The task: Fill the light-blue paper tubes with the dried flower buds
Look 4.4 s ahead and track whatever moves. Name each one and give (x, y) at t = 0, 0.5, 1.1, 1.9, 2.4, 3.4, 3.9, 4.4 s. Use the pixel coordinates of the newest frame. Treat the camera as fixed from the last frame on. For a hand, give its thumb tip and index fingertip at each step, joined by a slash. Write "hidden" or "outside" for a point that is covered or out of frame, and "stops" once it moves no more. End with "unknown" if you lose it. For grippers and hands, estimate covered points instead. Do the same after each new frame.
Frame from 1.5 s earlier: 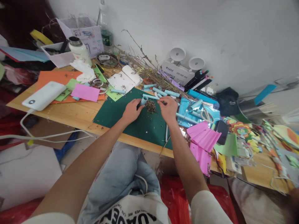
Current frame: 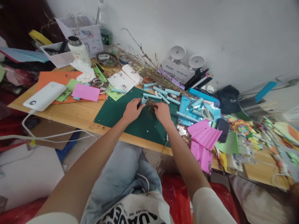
thin pale paper stick: (167, 136) (167, 136) (167, 136) (167, 136) (167, 136) (167, 136) (167, 126) (166, 82)
right hand: (155, 107)/(152, 106) (159, 102)/(156, 102) (157, 102)/(158, 103) (151, 93)/(150, 93) (149, 97)/(146, 96) (149, 102)/(142, 101) (167, 119)/(168, 117) (171, 77)/(168, 78)

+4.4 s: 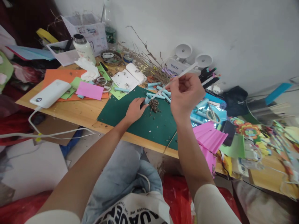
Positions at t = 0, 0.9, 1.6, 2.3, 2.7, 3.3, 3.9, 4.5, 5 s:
thin pale paper stick: (174, 81) (155, 84) (159, 87) (164, 85) (157, 86) (156, 89) (158, 87) (167, 85) (157, 89)
right hand: (177, 76)/(174, 77) (151, 88)/(150, 93) (150, 90)/(148, 91) (152, 89)/(150, 91) stops

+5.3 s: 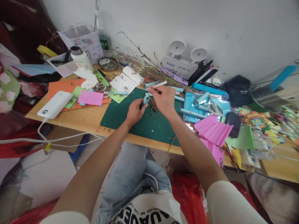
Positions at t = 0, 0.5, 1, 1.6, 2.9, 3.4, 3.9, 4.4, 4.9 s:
thin pale paper stick: (156, 86) (167, 113) (167, 117) (168, 123) stops
right hand: (146, 90)/(144, 93) (165, 106)/(165, 105) (156, 108)/(157, 104) (161, 102)/(158, 102) (158, 100)/(157, 100) (159, 102)/(156, 101) (158, 105)/(155, 104) (161, 99)/(158, 99) (154, 94)/(151, 96)

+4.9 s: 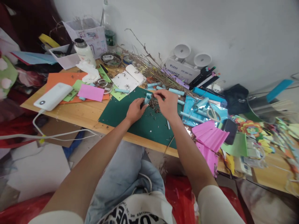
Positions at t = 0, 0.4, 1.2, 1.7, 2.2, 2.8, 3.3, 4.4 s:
right hand: (156, 95)/(153, 96) (153, 94)/(150, 96) (154, 100)/(149, 97) (155, 104)/(153, 105) (162, 100)/(160, 101) (154, 94)/(153, 93) (150, 98)/(149, 100) (157, 102)/(155, 98)

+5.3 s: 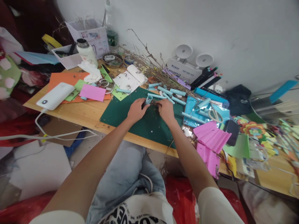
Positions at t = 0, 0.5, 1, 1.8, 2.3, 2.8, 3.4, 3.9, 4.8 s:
right hand: (159, 103)/(155, 103) (162, 99)/(158, 99) (158, 93)/(155, 92) (155, 104)/(159, 103) (159, 102)/(156, 101) (161, 103)/(157, 101) (161, 104)/(158, 104) (159, 94)/(158, 92) (152, 99)/(147, 94)

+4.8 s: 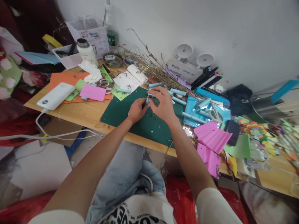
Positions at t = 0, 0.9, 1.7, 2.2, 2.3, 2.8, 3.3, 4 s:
right hand: (152, 99)/(147, 94) (158, 98)/(151, 91) (155, 101)/(149, 95) (154, 96)/(149, 91) (154, 99)/(148, 92) (165, 99)/(158, 95) (160, 104)/(157, 104) (154, 97)/(150, 99)

